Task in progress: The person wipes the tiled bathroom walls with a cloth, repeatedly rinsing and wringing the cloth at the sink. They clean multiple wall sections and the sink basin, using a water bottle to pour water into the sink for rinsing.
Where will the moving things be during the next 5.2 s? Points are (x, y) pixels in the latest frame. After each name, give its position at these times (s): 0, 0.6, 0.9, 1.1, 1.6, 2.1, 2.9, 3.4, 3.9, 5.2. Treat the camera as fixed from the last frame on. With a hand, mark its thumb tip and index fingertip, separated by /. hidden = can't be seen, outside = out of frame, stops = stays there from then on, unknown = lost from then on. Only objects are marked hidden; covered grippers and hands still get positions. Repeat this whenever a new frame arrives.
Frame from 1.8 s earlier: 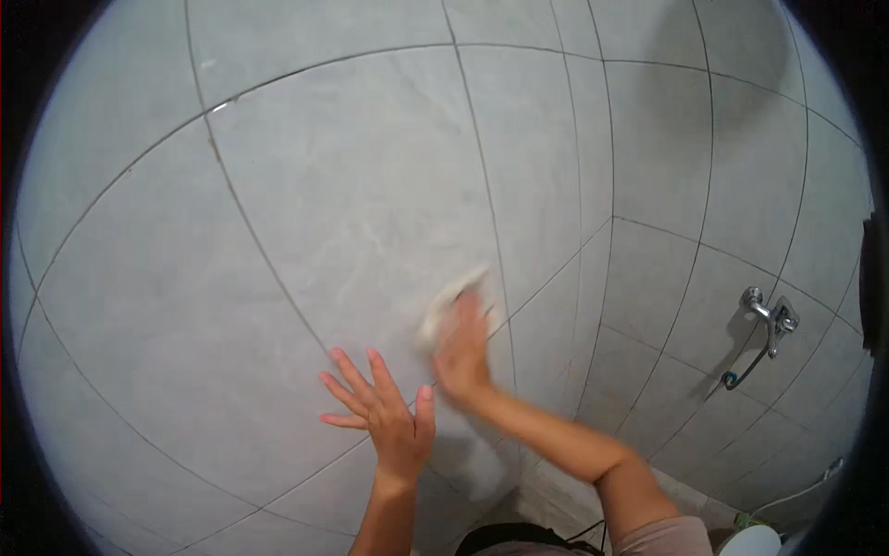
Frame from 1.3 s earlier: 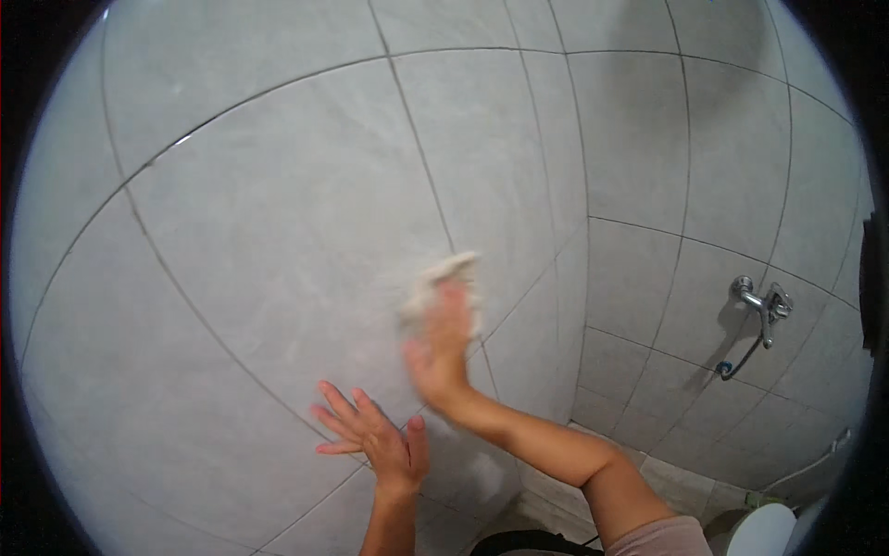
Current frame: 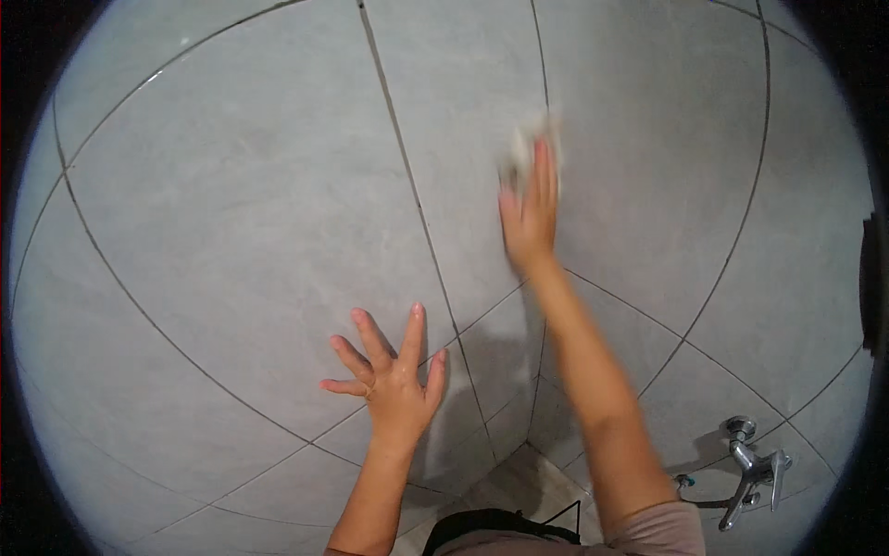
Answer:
white cleaning cloth: (531, 156) (454, 274) (506, 340) (550, 252) (511, 317) (401, 358) (208, 468) (227, 491) (212, 500) (139, 529)
left hand: (436, 356)/(414, 315) (443, 416)/(403, 377) (449, 407)/(415, 369) (452, 405)/(427, 370) (334, 455)/(275, 461) (298, 479)/(238, 489) (233, 499)/(181, 507) (238, 521)/(189, 513) (228, 540)/(193, 533) outside
right hand: (501, 193)/(529, 149) (424, 332)/(435, 296) (485, 359)/(499, 337) (523, 283)/(540, 253) (471, 333)/(511, 308) (373, 390)/(390, 355) (234, 487)/(203, 481) (246, 498)/(215, 493) (237, 513)/(208, 512) (151, 540)/(131, 531)

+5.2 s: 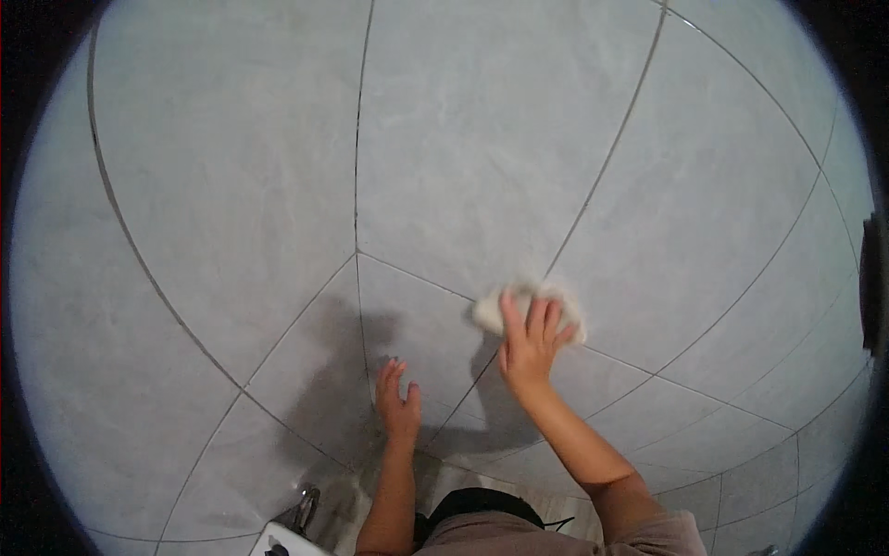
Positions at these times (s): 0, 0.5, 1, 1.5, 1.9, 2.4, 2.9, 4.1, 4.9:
white cleaning cloth: (529, 311) (432, 358) (609, 380) (674, 389) (693, 388) (693, 391) (578, 424) (556, 369) (530, 437)
left hand: (417, 386)/(404, 362) (414, 390)/(399, 371) (493, 384)/(473, 348) (496, 386)/(473, 349) (583, 395)/(576, 363) (547, 412)/(545, 391) (485, 427)/(483, 409) (471, 427)/(452, 406) (517, 456)/(518, 430)
right hand: (506, 331)/(499, 295) (433, 379)/(420, 364) (586, 395)/(601, 371) (645, 401)/(669, 377) (664, 401)/(685, 378) (665, 399)/(686, 382) (560, 428)/(572, 419) (531, 370)/(539, 358) (530, 446)/(526, 438)

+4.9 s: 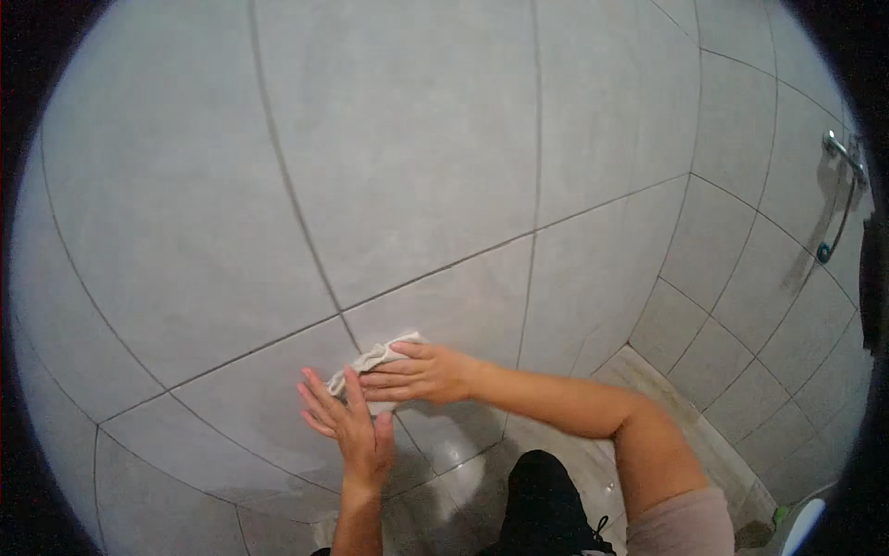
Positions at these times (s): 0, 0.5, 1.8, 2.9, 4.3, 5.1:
white cleaning cloth: (378, 364) (503, 271) (550, 264) (632, 228) (607, 287) (634, 146)
left hand: (387, 411)/(344, 371) (404, 387)/(366, 357) (562, 337)/(533, 300) (635, 254)/(617, 228) (547, 328)/(525, 310) (551, 332)/(515, 320)
right hand: (399, 378)/(369, 371) (485, 306)/(486, 287) (543, 287)/(543, 255) (623, 240)/(628, 216) (600, 293)/(604, 275) (612, 173)/(622, 144)

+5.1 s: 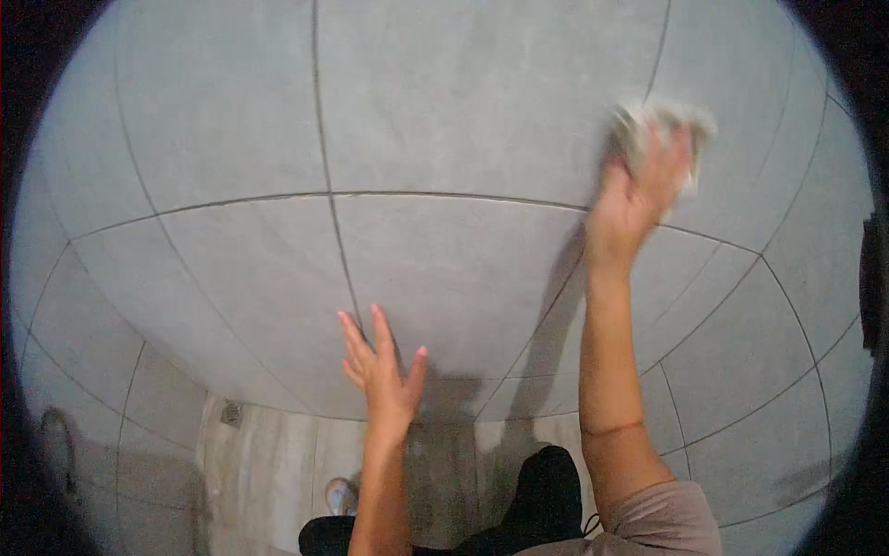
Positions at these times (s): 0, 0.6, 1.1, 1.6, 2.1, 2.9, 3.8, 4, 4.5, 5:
white cleaning cloth: (660, 142) (509, 115) (487, 195) (320, 153) (165, 236) (224, 378) (409, 355) (481, 360) (498, 334) (526, 334)
left hand: (420, 350)/(371, 309) (350, 341)/(313, 319) (345, 347)/(322, 318) (226, 352)/(208, 329) (169, 358)/(167, 341) (121, 388)/(126, 368) (320, 368)/(295, 330) (373, 388)/(356, 348) (386, 364)/(363, 327) (378, 372)/(369, 339)
right hand: (607, 173)/(634, 126) (468, 176)/(442, 116) (459, 244)/(435, 199) (313, 202)/(277, 149) (178, 252)/(151, 234) (240, 393)/(226, 385) (401, 374)/(389, 356) (477, 381)/(492, 355) (474, 353)/(482, 331) (496, 352)/(513, 329)

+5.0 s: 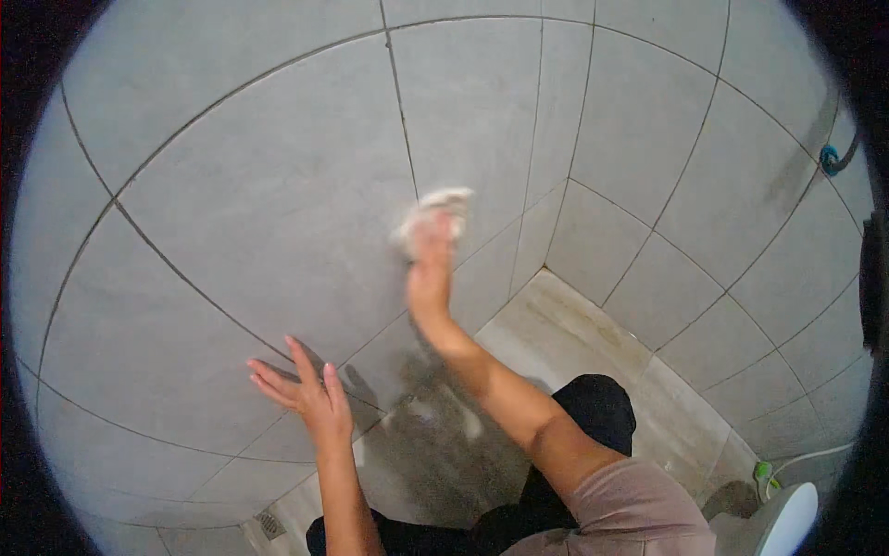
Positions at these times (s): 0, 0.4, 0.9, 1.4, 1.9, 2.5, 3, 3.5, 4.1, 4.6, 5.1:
white cleaning cloth: (433, 220) (492, 231) (435, 246) (329, 343) (242, 352) outside outside hidden hidden hidden hidden
left hand: (324, 365)/(290, 338) (333, 363)/(296, 335) (342, 360)/(298, 331) (306, 382)/(260, 372) (334, 513)/(286, 507) outside outside unknown
right hand: (419, 258)/(417, 222) (472, 237)/(492, 204) (413, 270)/(435, 247) (341, 369)/(327, 339) (248, 368)/(235, 345) outside outside unknown

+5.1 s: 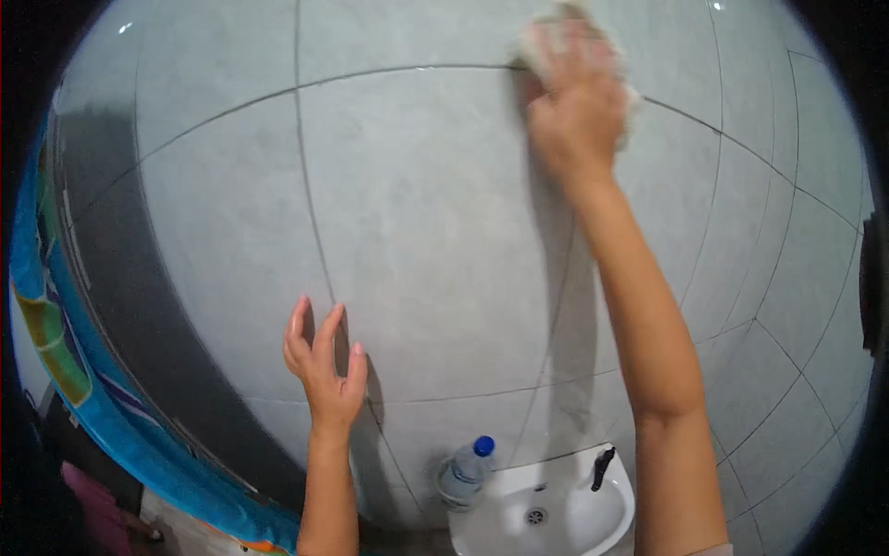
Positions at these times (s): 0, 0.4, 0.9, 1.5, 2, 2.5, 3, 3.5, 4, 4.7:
white cleaning cloth: (575, 69) (428, 156) (383, 70) (360, 89) (358, 87) (362, 88) (363, 83) (167, 132) (202, 380) (348, 465)
left hand: (356, 352)/(341, 312) (280, 385)/(269, 342) (302, 404)/(275, 350) (308, 407)/(282, 355) (314, 398)/(286, 350) (317, 399)/(288, 352) (290, 373)/(230, 342) (303, 382)/(225, 356) (323, 407)/(286, 393) (233, 439)/(239, 411)
right hand: (530, 103)/(525, 47) (421, 209)/(384, 160) (380, 135)/(330, 95) (368, 130)/(316, 85) (366, 132)/(316, 87) (371, 134)/(321, 84) (372, 129)/(321, 81) (173, 145)/(152, 123) (210, 393)/(189, 386) (353, 468)/(332, 462)

